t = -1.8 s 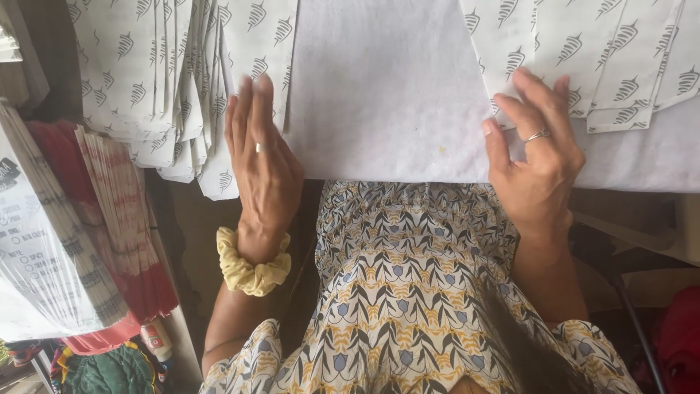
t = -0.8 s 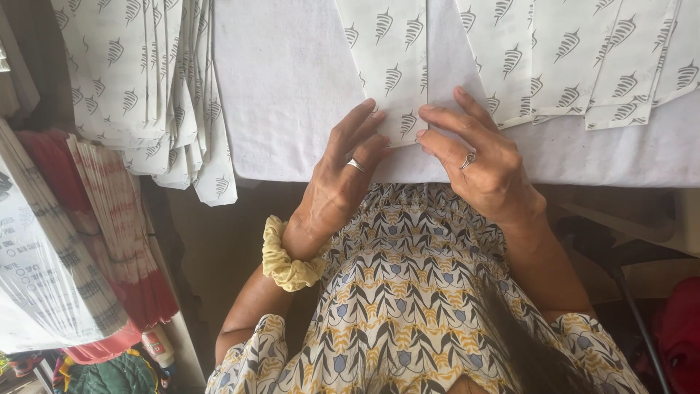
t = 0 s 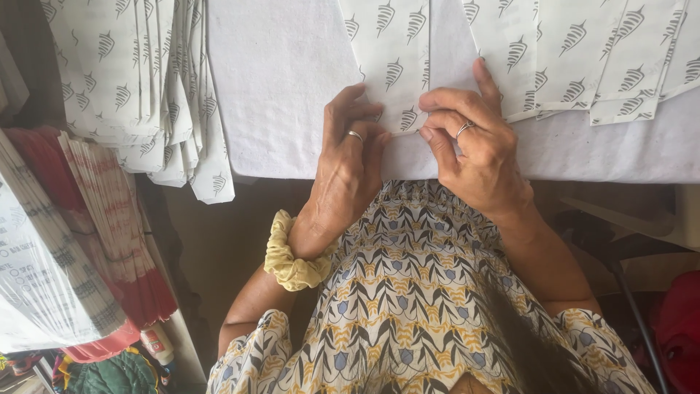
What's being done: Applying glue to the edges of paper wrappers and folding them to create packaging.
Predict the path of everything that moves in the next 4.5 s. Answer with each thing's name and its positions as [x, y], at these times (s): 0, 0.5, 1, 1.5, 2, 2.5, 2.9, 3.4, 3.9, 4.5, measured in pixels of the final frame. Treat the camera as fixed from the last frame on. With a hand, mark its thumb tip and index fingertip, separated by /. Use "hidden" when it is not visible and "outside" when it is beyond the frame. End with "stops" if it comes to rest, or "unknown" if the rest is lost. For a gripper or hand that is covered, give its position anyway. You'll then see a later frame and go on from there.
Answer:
stack of printed paper wrappers: [584, 53] [584, 53] [584, 53] [584, 53] outside [519, 13] [519, 13] [519, 13] outside [529, 13]
leaf-print paper wrapper: [389, 53] [389, 48] [383, 22] [475, 125] [475, 125] [475, 125] [475, 125] [475, 125] hidden hidden
left hand: [382, 132]/[377, 139] [379, 129]/[369, 125] [391, 123]/[368, 104] [379, 112]/[366, 91] [487, 70]/[455, 1] [454, 172]/[467, 139] [403, 155]/[429, 155] [383, 116]/[380, 56] [482, 42]/outside [516, 11]/outside
right hand: [422, 119]/[426, 126] [409, 116]/[426, 119] [425, 116]/[432, 119] [542, 67]/[573, 44] [495, 69]/outside [477, 167]/[480, 149] [556, 170]/[543, 172] [641, 101]/[661, 76] [531, 19]/outside [495, 67]/outside

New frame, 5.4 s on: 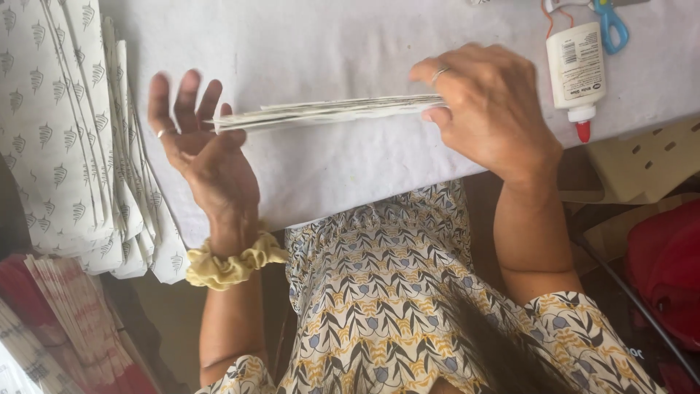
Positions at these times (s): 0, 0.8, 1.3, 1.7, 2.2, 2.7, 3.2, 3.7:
stack of printed paper wrappers: [334, 112] [375, 109] [375, 115] [374, 111] [376, 110] [368, 119] [328, 176] [308, 177]
left hand: [242, 133]/[179, 78] [315, 122]/[287, 92] [316, 126]/[294, 98] [316, 123]/[295, 95] [320, 124]/[296, 95] [305, 118]/[272, 92] [481, 193]/[472, 192] [455, 198]/[444, 200]
right hand: [429, 112]/[425, 79] [500, 93]/[507, 79] [497, 83]/[501, 87] [497, 95]/[503, 93] [510, 91]/[518, 66] [475, 110]/[490, 103] [462, 203]/[530, 158] [484, 197]/[495, 160]

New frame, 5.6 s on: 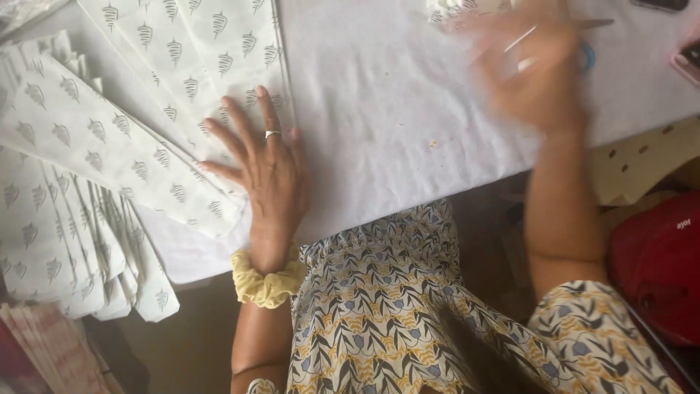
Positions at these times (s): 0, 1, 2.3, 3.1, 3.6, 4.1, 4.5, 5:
leaf-print paper wrapper: [241, 66] [370, 98] [383, 95] [428, 95] stops
leaf-print paper wrapper: hidden hidden [307, 99] [374, 101] [371, 100] [370, 102] [368, 100] [376, 100]
leaf-print paper wrapper: hidden hidden hidden hidden hidden hidden [236, 111] [308, 105]
left hand: [286, 130]/[254, 90] [386, 172]/[381, 153] [387, 165]/[392, 157] [381, 166]/[390, 145] [382, 176]/[382, 160] [382, 166]/[379, 163] [308, 185]/[319, 144] [349, 167]/[369, 136]
right hand: [490, 56]/[503, 37] [409, 168]/[411, 148] [424, 154]/[413, 149] [435, 145]/[431, 133] [395, 173]/[401, 163] [395, 159]/[400, 161] [402, 159]/[393, 151] [404, 151]/[394, 143]

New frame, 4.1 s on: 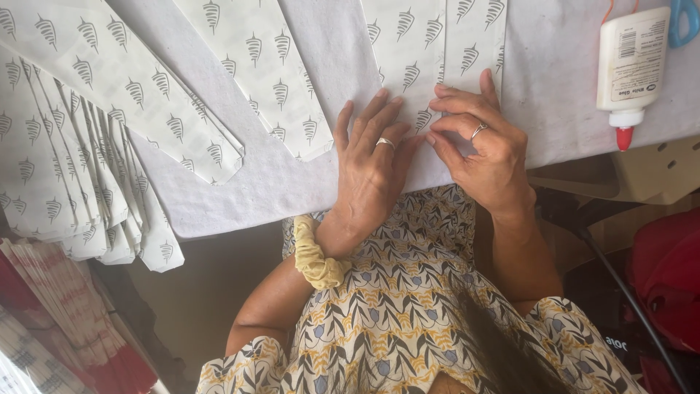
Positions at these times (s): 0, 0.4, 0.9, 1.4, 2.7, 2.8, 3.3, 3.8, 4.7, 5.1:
leaf-print paper wrapper: hidden [249, 50] [334, 50] [348, 55] [350, 67] stops
leaf-print paper wrapper: hidden hidden [252, 62] [252, 62] [252, 68] [263, 68] [294, 75] [293, 75] [300, 77] [300, 77]
leaf-print paper wrapper: [129, 79] [129, 79] [129, 79] [129, 79] [129, 79] [129, 79] [129, 79] [129, 79] [127, 108] [164, 117]
left hand: [410, 133]/[407, 130] [324, 147]/[341, 100] [372, 131]/[400, 96] [377, 126]/[399, 87] [280, 146]/[288, 90] [285, 141]/[295, 92] [312, 144]/[314, 124] [309, 145]/[306, 142] [205, 151]/[187, 107] [230, 158]/[246, 87]
right hand: [426, 126]/[432, 130] [434, 127]/[426, 117] [439, 119]/[428, 107] [438, 119]/[427, 106] [384, 128]/[364, 127] [383, 129]/[364, 128] [380, 129]/[357, 126] [323, 139]/[329, 142] [329, 131]/[317, 126] [328, 133]/[317, 127]

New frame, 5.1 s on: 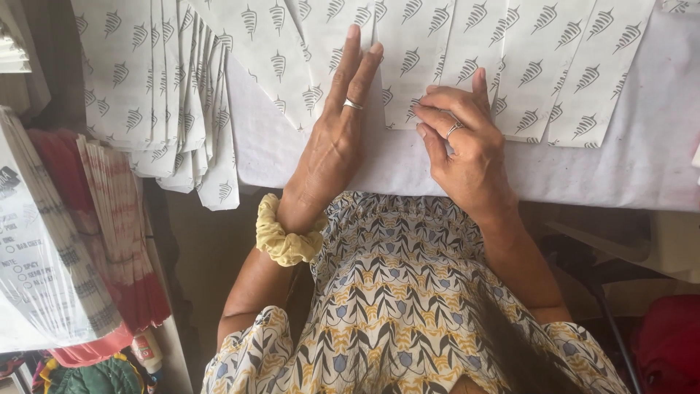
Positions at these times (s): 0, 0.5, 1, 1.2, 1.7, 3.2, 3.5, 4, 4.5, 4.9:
leaf-print paper wrapper: [337, 46] [343, 46] [346, 51] [346, 51] [346, 50] [352, 36] stops
leaf-print paper wrapper: [266, 49] [266, 49] [266, 49] [266, 49] [266, 49] [292, 51] [292, 43] [292, 15] stops
left hand: [352, 110]/[378, 47] [356, 102]/[359, 70] [350, 130]/[352, 108] [347, 126]/[350, 116] [346, 107]/[345, 106] [302, 118]/[295, 96] [299, 108]/[295, 93] [282, 115]/[317, 102] [563, 126]/[566, 123] [562, 130]/[561, 124]
right hand: [421, 117]/[416, 108] [421, 117]/[413, 111] [366, 131]/[369, 112] [362, 124]/[367, 117] [361, 107]/[367, 111] [304, 122]/[313, 116] [308, 108]/[312, 108] [420, 109]/[437, 78] [686, 168]/outside [676, 175]/outside

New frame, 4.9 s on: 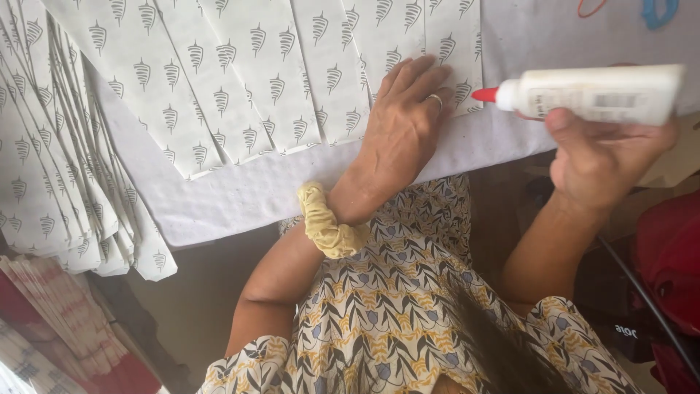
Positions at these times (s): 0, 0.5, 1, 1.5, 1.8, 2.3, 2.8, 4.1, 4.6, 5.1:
white glue bottle with red tip: [591, 94] [576, 91] [580, 89] [584, 93] [563, 97] [598, 92] [504, 97] [532, 96] [401, 116] [432, 112]
left hand: [446, 102]/[444, 96] [457, 112]/[448, 91] [459, 130]/[449, 89] [458, 126]/[449, 89] [449, 109]/[448, 90] [425, 95]/[444, 87] [401, 130]/[396, 107] [359, 102]/[370, 95] [351, 149]/[340, 116] [346, 139]/[342, 113]
right hand: [561, 112]/[644, 78] [552, 111]/[602, 79] [549, 109]/[620, 82] [561, 105]/[622, 81] [542, 114]/[609, 91] [580, 99]/[623, 72] [491, 118]/[536, 85] [521, 113]/[561, 94] [402, 130]/[427, 108] [434, 128]/[477, 92]

